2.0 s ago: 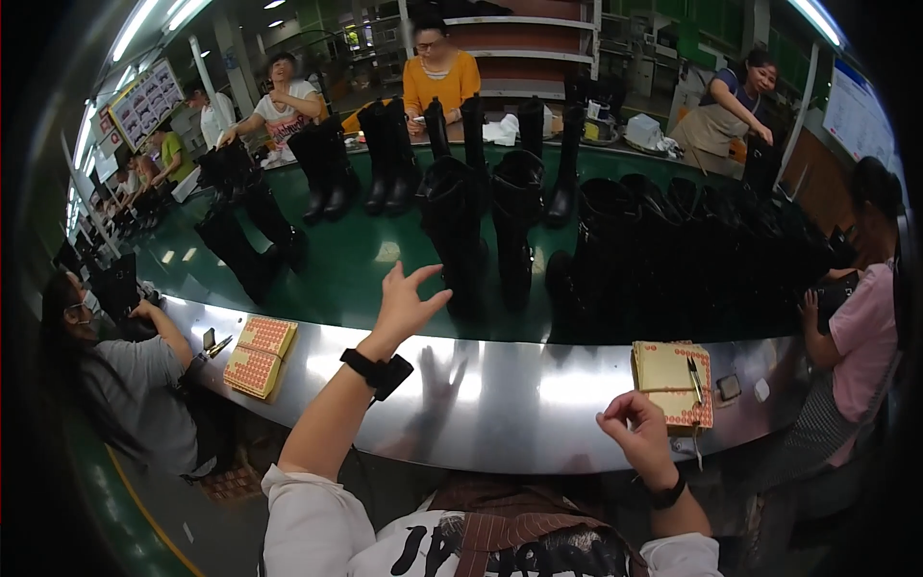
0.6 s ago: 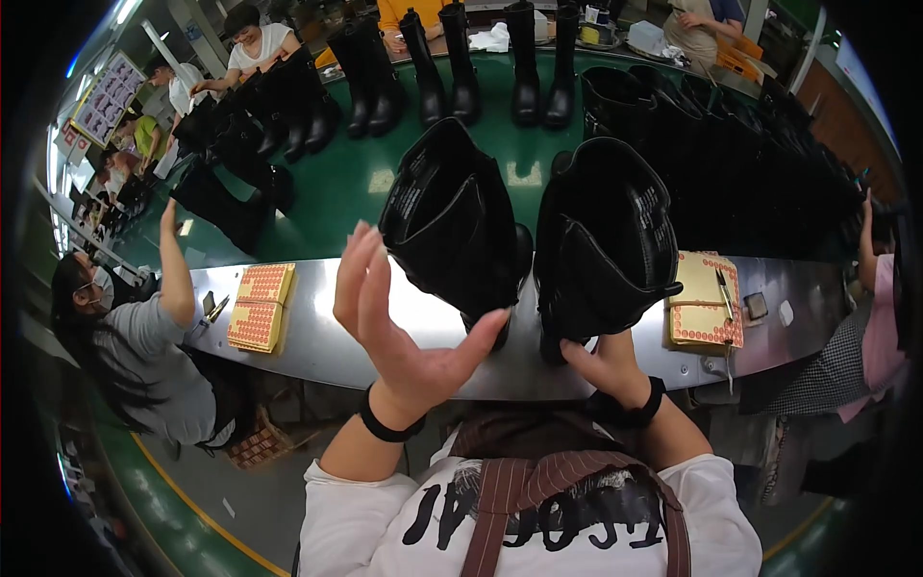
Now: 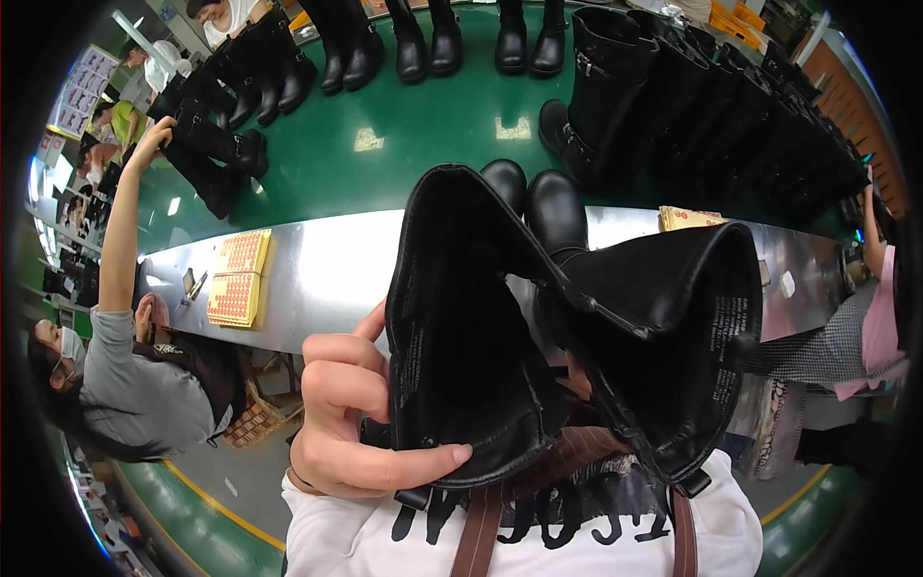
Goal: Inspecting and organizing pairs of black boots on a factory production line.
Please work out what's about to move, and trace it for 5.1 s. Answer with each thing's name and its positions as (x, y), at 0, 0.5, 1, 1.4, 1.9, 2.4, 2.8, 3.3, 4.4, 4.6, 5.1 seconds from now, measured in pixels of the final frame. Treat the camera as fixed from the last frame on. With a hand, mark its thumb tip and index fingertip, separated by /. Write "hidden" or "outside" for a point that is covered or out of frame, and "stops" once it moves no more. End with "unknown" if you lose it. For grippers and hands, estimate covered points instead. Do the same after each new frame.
black quilted tall boot: (469, 317) (429, 210) (411, 211) (402, 214) (448, 210) (419, 216) (425, 214) (425, 214) (446, 199) (428, 232) (448, 247)
black quilted tall boot: (649, 317) (703, 206) (702, 208) (702, 208) (702, 208) (702, 208) (701, 212) (689, 214) (680, 208) (691, 256) (697, 266)
left hand: (470, 452)/(471, 466) (374, 261)/(290, 204) (490, 326)/(472, 288) (494, 314)/(480, 285) (493, 305)/(481, 276) (494, 298)/(478, 281) (506, 335)/(487, 345) (614, 293)/(607, 300) (513, 301)/(493, 266) (510, 281)/(505, 254) (514, 298)/(523, 267)
right hand: (582, 366)/(576, 343) (668, 267)/(679, 243) (567, 316)/(571, 305) (495, 291)/(506, 288) (537, 234)/(540, 279) (740, 266)/(820, 201) (636, 299)/(665, 249) (634, 308)/(639, 277) (612, 299)/(619, 253) (620, 292)/(617, 261) (647, 307)/(609, 290)

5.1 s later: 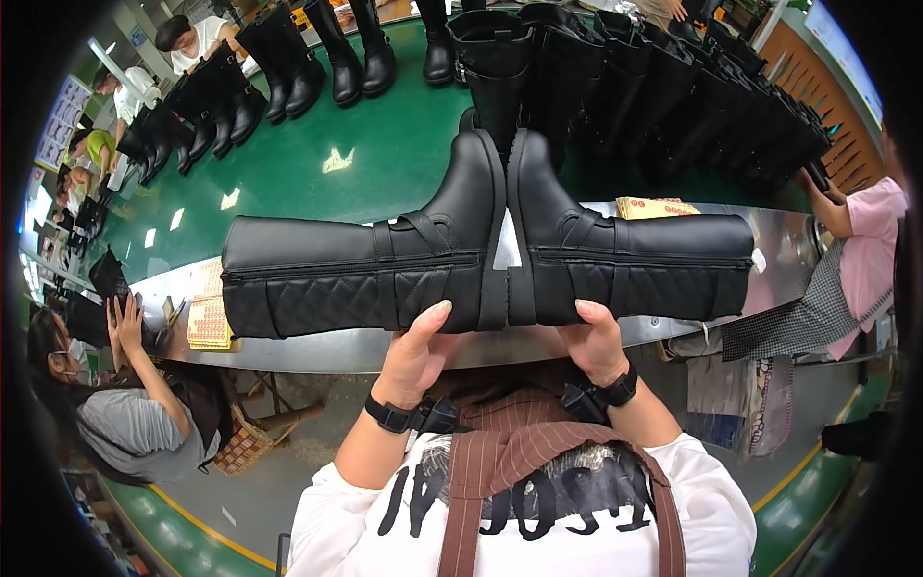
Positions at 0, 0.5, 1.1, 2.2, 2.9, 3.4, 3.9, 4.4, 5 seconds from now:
black quilted tall boot: (375, 263) (345, 326) (372, 367) (379, 365) (362, 321) (380, 303) (386, 294) (389, 302) (389, 311)
black quilted tall boot: (627, 257) (651, 248) (656, 201) stops
left hand: (443, 307)/(452, 275) (462, 322)/(448, 287) (486, 353)/(471, 317) (489, 357)/(474, 320) (470, 344)/(448, 304) (456, 332)/(423, 292) (465, 331)/(439, 294) (468, 334)/(444, 300) (493, 339)/(475, 309)
right hand: (583, 304)/(542, 290) (582, 299)/(584, 272) (502, 340)/(483, 275) (488, 302)/(489, 273) (530, 331)/(521, 303) (697, 286)/(700, 281) (691, 288)/(696, 282) (690, 289)/(696, 282) (702, 276)/(707, 274)

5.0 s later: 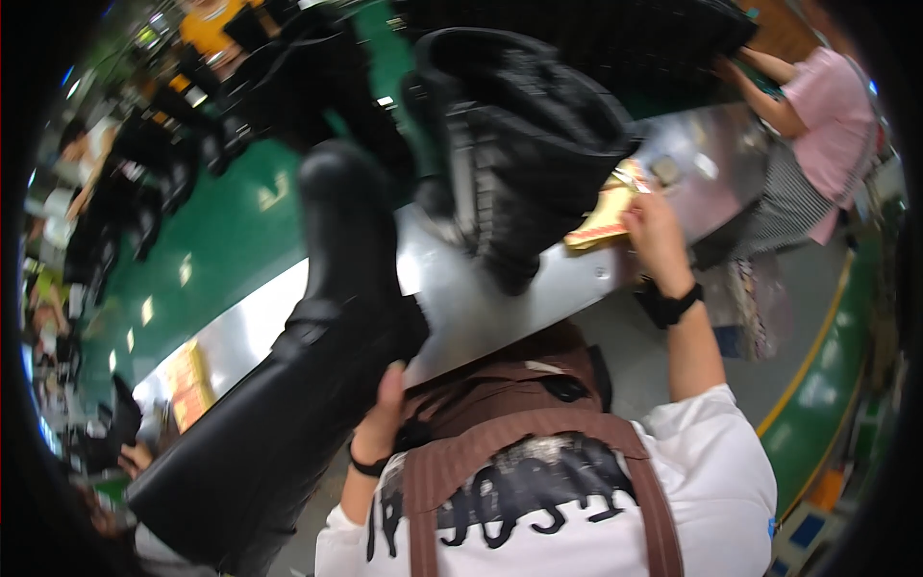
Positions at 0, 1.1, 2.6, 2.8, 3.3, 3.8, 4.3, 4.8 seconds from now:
black quilted tall boot: (296, 375) (312, 396) hidden outside outside outside stops
black quilted tall boot: (512, 159) (512, 159) hidden outside outside outside stops
pair of black buckled boots: (314, 87) (314, 87) (314, 87) (314, 87) (314, 87) (314, 87) (297, 92) (215, 135)
black buckled tall boot: hidden (441, 48) (441, 48) (441, 48) (441, 48) (441, 48) (430, 53) (431, 74)
black buckled tall boot: hidden (478, 27) (478, 27) (478, 27) (478, 27) (478, 27) (486, 44) (486, 49)
left hand: (397, 370)/(372, 344) (403, 364)/(387, 342) (305, 288)/(320, 284) (294, 292)/(312, 285) (292, 295)/(313, 285) (292, 285)/(310, 274) (396, 134)/(328, 127) (251, 144)/(238, 153)
right hand: (631, 211)/(636, 207) (499, 247)/(543, 157) unknown

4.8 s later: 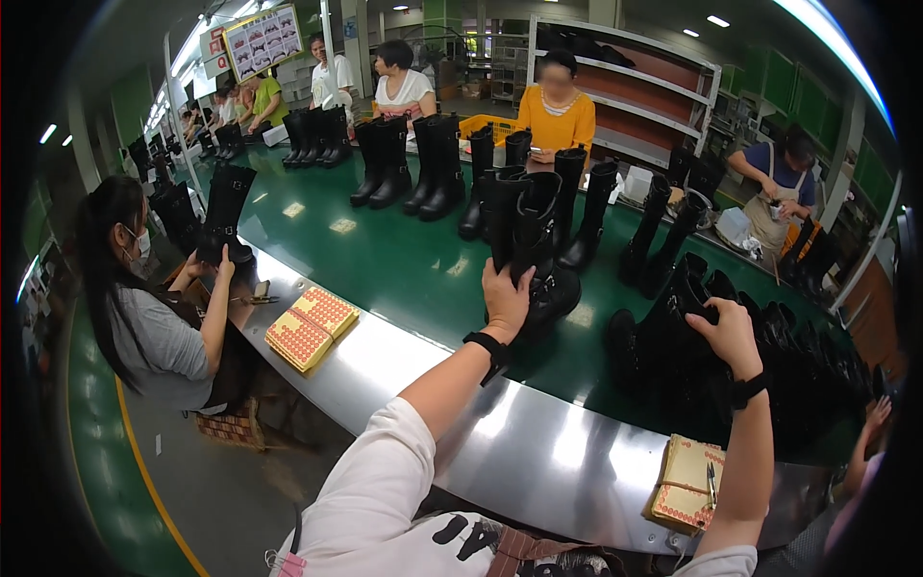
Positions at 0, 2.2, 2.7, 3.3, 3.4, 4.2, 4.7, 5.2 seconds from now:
pair of black buckled boots: (525, 245) (496, 270) stops
black buckled tall boot: (656, 335) (532, 430) (509, 454) (497, 474) (499, 474) (501, 485) (505, 459) (512, 424)
black buckled tall boot: (699, 353) (705, 434) stops
left hand: (530, 270)/(516, 264) (600, 378)/(591, 375) (578, 401)/(575, 390) (575, 431)/(578, 419) (575, 433)/(578, 422) (572, 439)/(586, 428) (555, 390)/(560, 382) (528, 349)/(544, 352)
right hand: (692, 318)/(708, 305) (604, 419)/(626, 410) (589, 424)/(609, 413) (593, 439)/(611, 434) (594, 441)/(613, 438) (590, 440)/(610, 439) (632, 456)/(652, 449) (622, 421)/(623, 431)

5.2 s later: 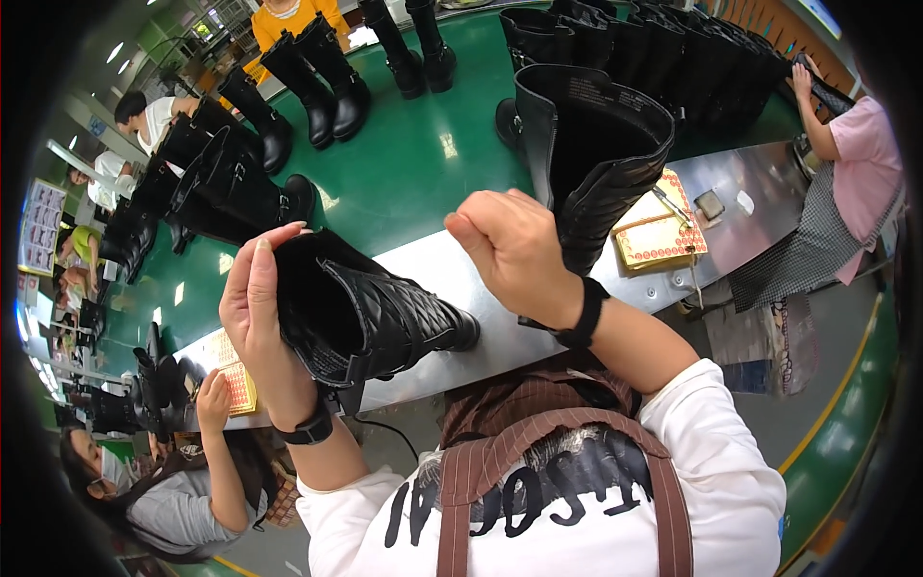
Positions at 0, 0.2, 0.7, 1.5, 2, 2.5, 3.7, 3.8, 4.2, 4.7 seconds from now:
black buckled tall boot: (368, 310) (363, 281) (400, 256) (357, 297) (329, 318) (345, 314) (358, 311) (380, 265) (335, 269) (335, 269)
black buckled tall boot: (591, 156) (591, 156) (591, 156) (591, 156) (591, 156) (591, 156) (591, 156) (591, 156) (599, 171) (590, 185)
left hand: (257, 252)/(291, 234) (217, 292)/(227, 248) outside outside (348, 381)/(262, 359) (356, 371)/(279, 326) (435, 334)/(428, 320) (421, 326)/(408, 310) (414, 359)/(393, 366) (547, 285)/(541, 286)
right hand: (447, 222)/(465, 230) (416, 205)/(423, 200) (468, 235)/(453, 221) (437, 373)/(429, 302) (417, 369)/(398, 307) (458, 325)/(457, 306) (444, 368)/(460, 392) (488, 349)/(493, 313) (632, 265)/(674, 213) (601, 206)/(711, 122)

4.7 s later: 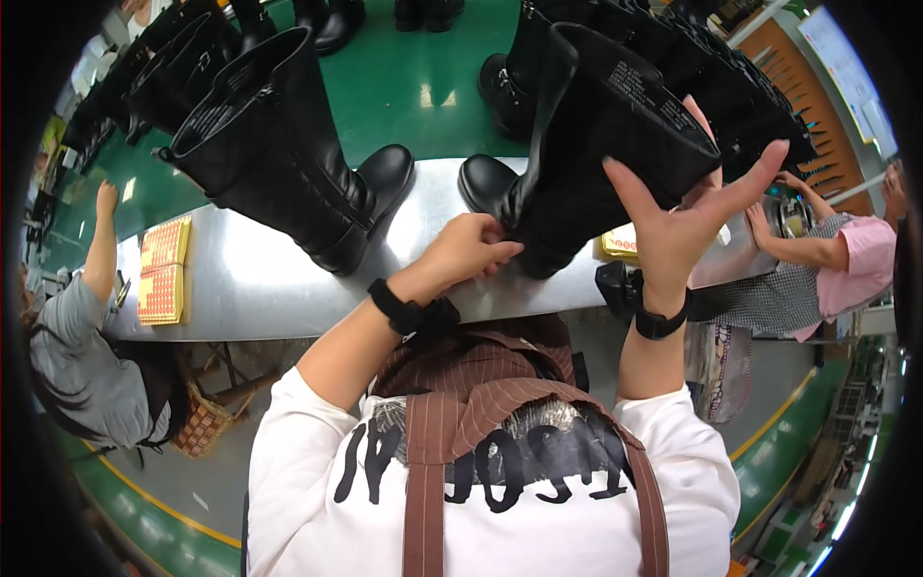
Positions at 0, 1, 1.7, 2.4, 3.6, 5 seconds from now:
black buckled tall boot: (288, 162) (288, 162) (288, 160) (322, 201) (428, 121) (397, 97)
black buckled tall boot: (591, 156) (603, 155) (565, 151) (585, 197) (548, 119) (517, 92)
left hand: (513, 245)/(505, 246) (559, 209)/(558, 242) (348, 255)/(321, 216) (394, 237)/(411, 208) (384, 201)/(434, 193) (352, 198)/(381, 174)
right hand: (612, 173)/(749, 136) (536, 255)/(544, 225) (500, 260)/(507, 199) (532, 243)/(494, 221) (550, 194)/(502, 192) (576, 193)/(543, 183)

